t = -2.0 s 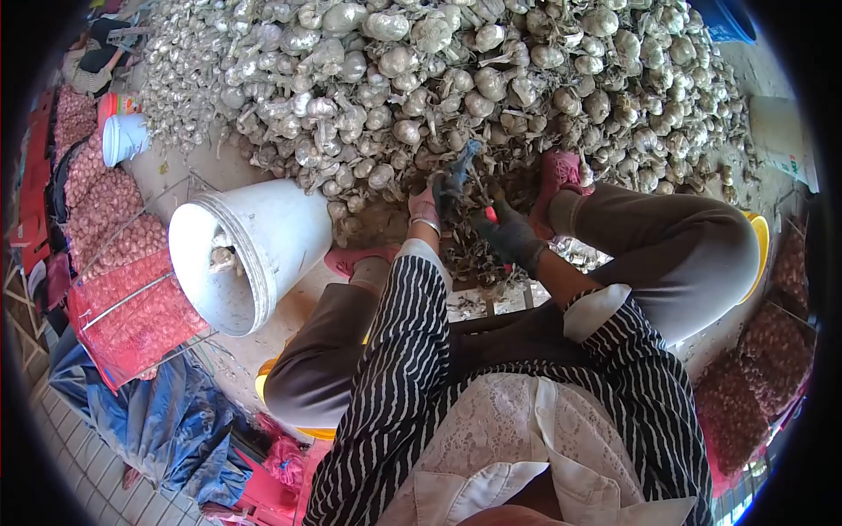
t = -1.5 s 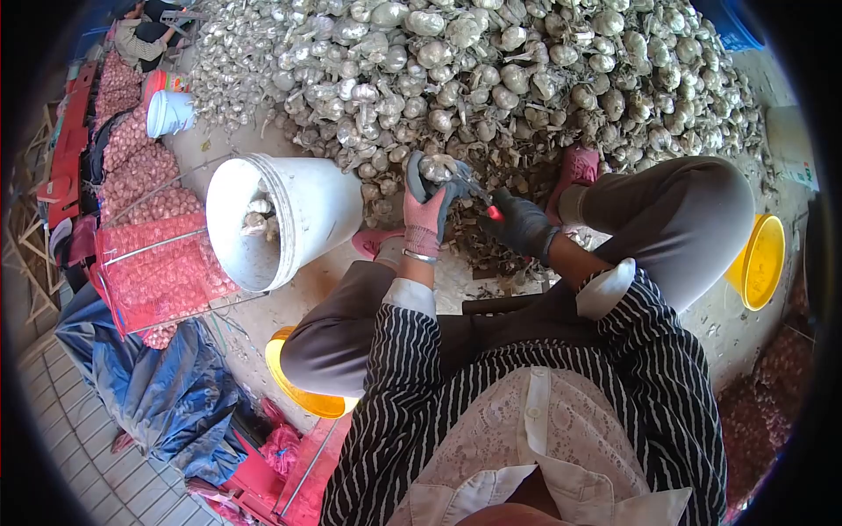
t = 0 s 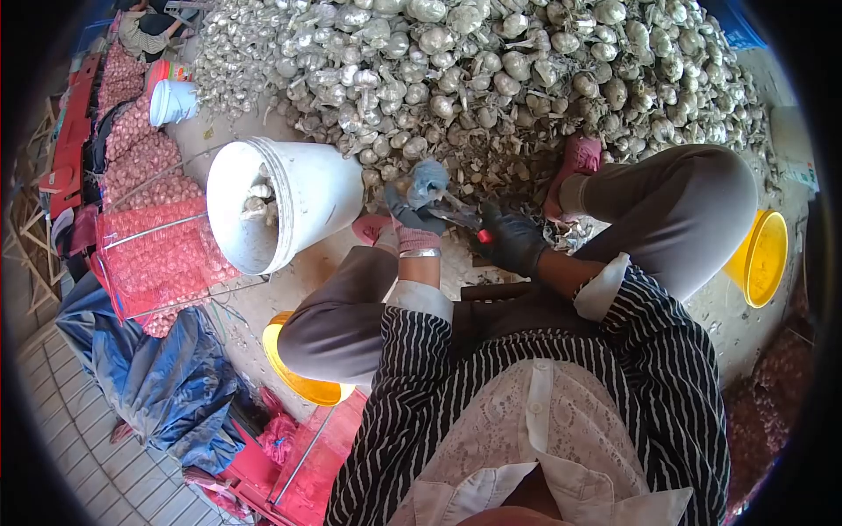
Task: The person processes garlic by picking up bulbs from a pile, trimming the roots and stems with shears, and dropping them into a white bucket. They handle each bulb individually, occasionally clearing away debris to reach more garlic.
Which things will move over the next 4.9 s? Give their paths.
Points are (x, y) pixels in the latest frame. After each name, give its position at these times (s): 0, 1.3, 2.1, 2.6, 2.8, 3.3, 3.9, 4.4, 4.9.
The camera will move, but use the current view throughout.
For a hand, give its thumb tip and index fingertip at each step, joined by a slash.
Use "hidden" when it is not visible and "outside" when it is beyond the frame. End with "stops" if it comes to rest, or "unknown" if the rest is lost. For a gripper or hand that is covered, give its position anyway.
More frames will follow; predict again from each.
red-handled shears: (474, 227) (486, 183) (493, 201) (492, 204) (478, 209) (499, 171) (507, 167) (495, 174) (478, 175)
garlic bulb: (429, 188) hidden hidden (434, 203) (436, 211) (450, 229) (280, 212) hidden hidden
garlic bulb: hidden hidden (451, 184) (414, 168) (417, 175) (441, 187) (250, 197) hidden hidden
left hand: (382, 185)/(417, 167) (425, 140)/(429, 150) (460, 197)/(442, 172) (418, 185)/(424, 170) (411, 188)/(421, 177) (437, 204)/(445, 194) (257, 215)/(271, 187) (430, 166)/(414, 170) (451, 167)/(427, 150)
right hand: (478, 240)/(488, 219) (471, 197)/(479, 204) (507, 210)/(508, 190) (487, 218)/(497, 211) (468, 225)/(476, 217) (475, 184)/(477, 191) (482, 185)/(484, 184) (477, 185)/(480, 192) (490, 191)/(495, 162)

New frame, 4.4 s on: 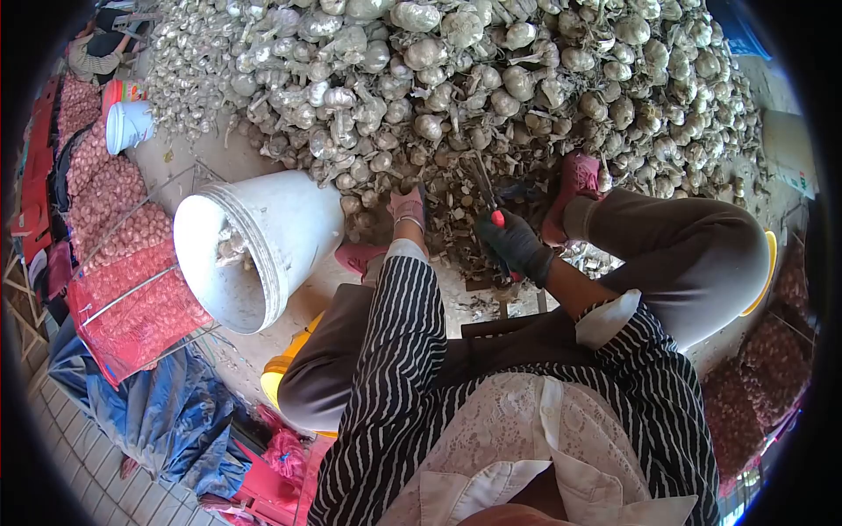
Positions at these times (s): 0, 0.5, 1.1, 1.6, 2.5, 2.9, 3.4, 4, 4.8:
red-handled shears: (495, 210) (479, 216) (499, 228) (478, 241) (502, 199) (490, 205) (504, 221) (484, 228) (486, 212)
garlic bulb: hidden (434, 193) (459, 218) (430, 220) (426, 125) (453, 177) (449, 219) (451, 235) hidden
garlic bulb: (428, 128) (428, 128) (428, 128) (428, 128) (428, 128) (442, 119) (431, 185) (434, 202) hidden
left hand: (414, 185)/(396, 188) (447, 205)/(418, 185) (471, 226)/(443, 209) (415, 228)/(443, 209) (436, 129)/(414, 124) (461, 188)/(434, 170) (439, 201)/(433, 184) (448, 228)/(444, 202) (382, 185)/(373, 188)
right hand: (477, 225)/(479, 230) (492, 234)/(497, 202) (503, 242)/(508, 229) (486, 254)/(498, 213) (485, 211)/(487, 214) (478, 224)/(485, 215) (495, 238)/(503, 229) (490, 250)/(498, 228) (473, 231)/(478, 221)

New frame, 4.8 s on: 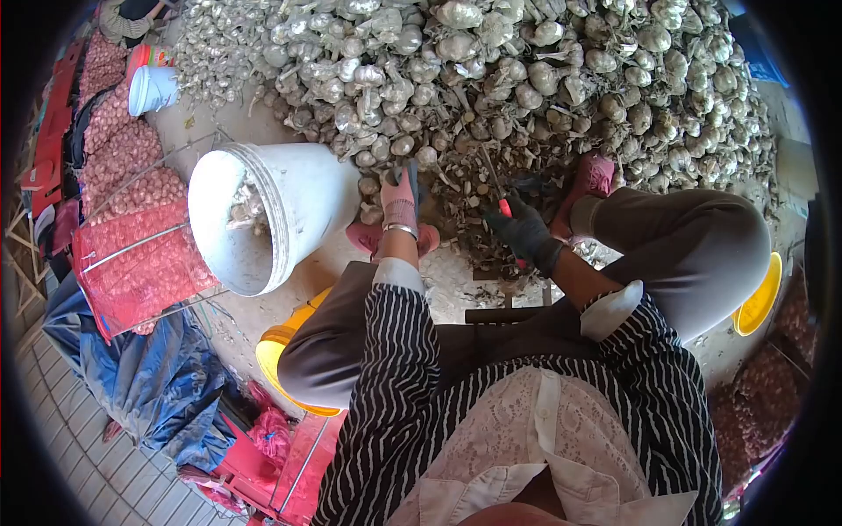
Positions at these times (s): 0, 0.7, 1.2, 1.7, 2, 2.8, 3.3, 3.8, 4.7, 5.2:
red-handled shears: (501, 199) (480, 194) (492, 218) (501, 219) (499, 230) (477, 206) (474, 205) (471, 213) (493, 180) (508, 178)
garlic bulb: (393, 175) (438, 176) (447, 194) (454, 205) (423, 198) (442, 222) (349, 249) (389, 232) (445, 250) hidden
left hand: (402, 163)/(393, 166) (452, 191)/(419, 153) (467, 212)/(434, 179) (464, 214)/(442, 196) (425, 208)/(436, 192) (451, 253)/(451, 228) (332, 243)/(342, 225) (381, 211)/(365, 212) (430, 226)/(438, 213) (349, 190)/(357, 177)
right hand: (487, 215)/(492, 208) (487, 214)/(496, 178) (503, 237)/(507, 203) (507, 228)/(510, 216) (493, 245)/(502, 230) (457, 223)/(461, 221) (458, 221)/(463, 228) (456, 229)/(466, 230) (474, 200)/(476, 200) (488, 187)/(491, 197)

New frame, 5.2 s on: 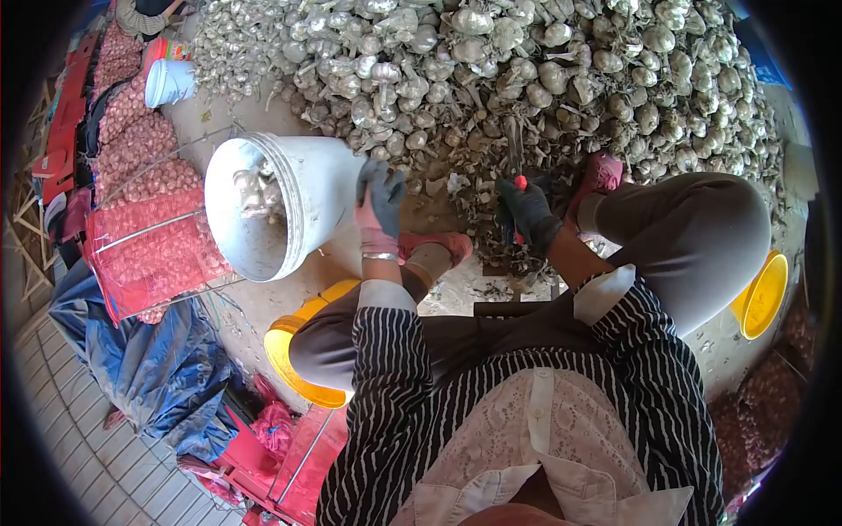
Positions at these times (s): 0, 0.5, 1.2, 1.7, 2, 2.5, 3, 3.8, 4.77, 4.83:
red-handled shears: (518, 172) (497, 197) (495, 217) (507, 222) (509, 216) (507, 214) (500, 219) (506, 199) (505, 203) (506, 206)
garlic bulb: hidden (415, 182) (457, 192) (464, 205) (466, 201) (463, 193) (446, 193) (412, 195) (473, 216) (479, 215)
left hand: (364, 180)/(372, 168) (421, 179)/(416, 180) (465, 200)/(447, 184) (481, 216)/(456, 204) (474, 218)/(459, 205) (465, 200)/(461, 192) (429, 199)/(440, 186) (398, 172)/(409, 169) (477, 208)/(472, 187) (481, 203)/(476, 185)
right hand: (499, 181)/(501, 191) (494, 209)/(503, 193) (504, 239)/(512, 210) (522, 234)/(524, 219) (526, 232)/(525, 221) (512, 231)/(512, 220) (500, 237)/(508, 210) (490, 215)/(493, 215) (497, 219)/(506, 211) (501, 222)/(510, 213)

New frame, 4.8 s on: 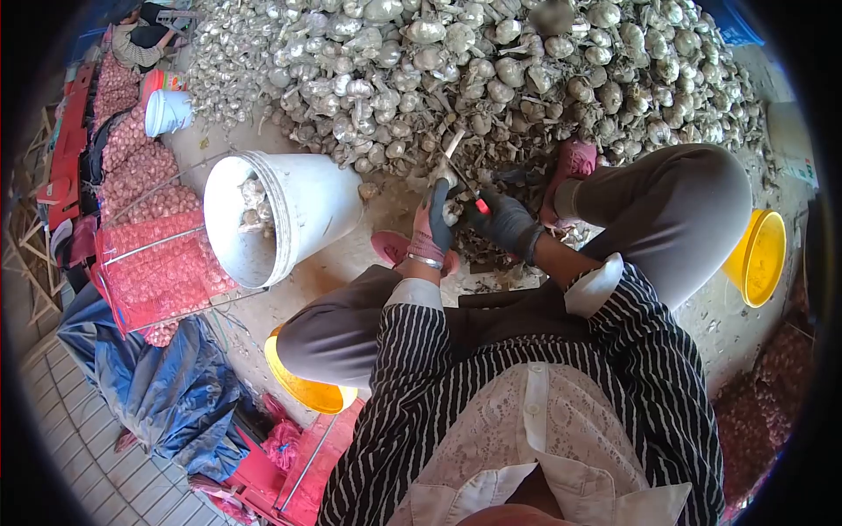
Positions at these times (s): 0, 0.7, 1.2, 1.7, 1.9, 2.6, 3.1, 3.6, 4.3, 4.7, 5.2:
red-handled shears: (475, 197) (471, 208) (468, 205) (476, 218) (477, 218) (473, 218) (481, 196) (475, 194) (466, 189) (469, 212) (485, 175)
garlic bulb: (442, 176) (431, 189) (419, 198) (432, 209) (431, 209) (432, 213) (287, 221) hidden hidden hidden hidden
garlic bulb: hidden hidden hidden hidden hidden hidden hidden hidden (406, 157) (422, 193) (450, 201)
left hand: (453, 199)/(447, 182) (435, 198)/(444, 192) (429, 206)/(407, 190) (443, 225)/(415, 204) (444, 220)/(417, 200) (447, 222)/(425, 207) (287, 227)/(291, 197) (397, 137)/(403, 141) (405, 166)/(406, 155) (411, 203)/(422, 188) (445, 210)/(453, 195)
right hand: (470, 212)/(480, 204) (465, 226)/(476, 215) (485, 222)/(484, 184) (491, 232)/(492, 204) (490, 234)/(493, 211) (488, 228)/(490, 212) (474, 211)/(483, 205) (467, 205)/(481, 200) (458, 209)/(472, 188) (458, 234)/(467, 215) (465, 189)/(464, 193)

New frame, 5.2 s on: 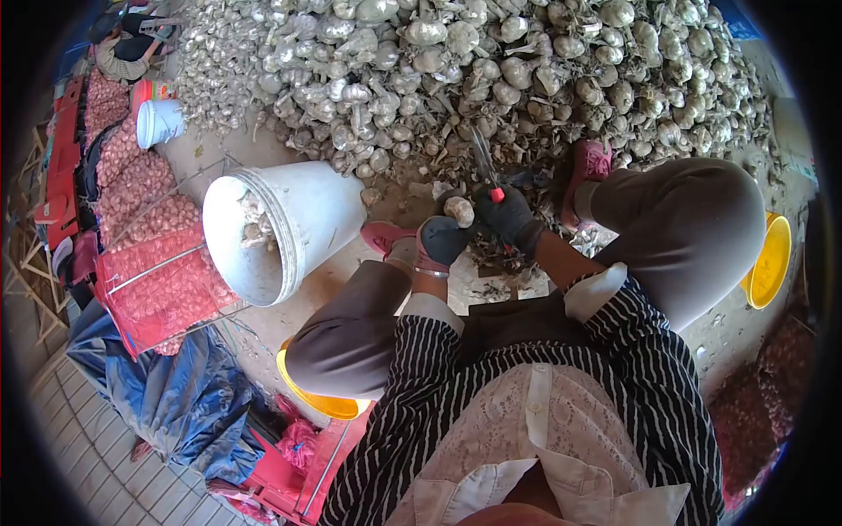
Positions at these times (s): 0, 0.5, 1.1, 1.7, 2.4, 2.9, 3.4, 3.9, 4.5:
red-handled shears: (493, 184) (487, 186) (467, 197) (480, 188) (461, 213) (483, 224) (497, 223) (528, 178) (484, 221)
garlic bulb: (458, 210) (414, 169) (250, 225) hidden hidden hidden hidden hidden hidden
garlic bulb: hidden hidden hidden hidden (408, 197) (440, 215) (451, 219) (442, 213) (434, 209)
left hand: (453, 220)/(461, 204) (396, 145)/(407, 158) (234, 248)/(236, 195) (360, 143)/(329, 133) (421, 212)/(406, 190) (460, 231)/(426, 201) (463, 224)/(449, 211) (445, 233)/(454, 219) (412, 214)/(425, 205)
right hand: (473, 200)/(473, 202) (468, 194)/(469, 201) (452, 211)/(455, 218) (464, 200)/(467, 205) (482, 229)/(475, 182) (499, 240)/(498, 198) (514, 231)/(511, 214) (518, 195)/(523, 181) (474, 240)/(482, 235)

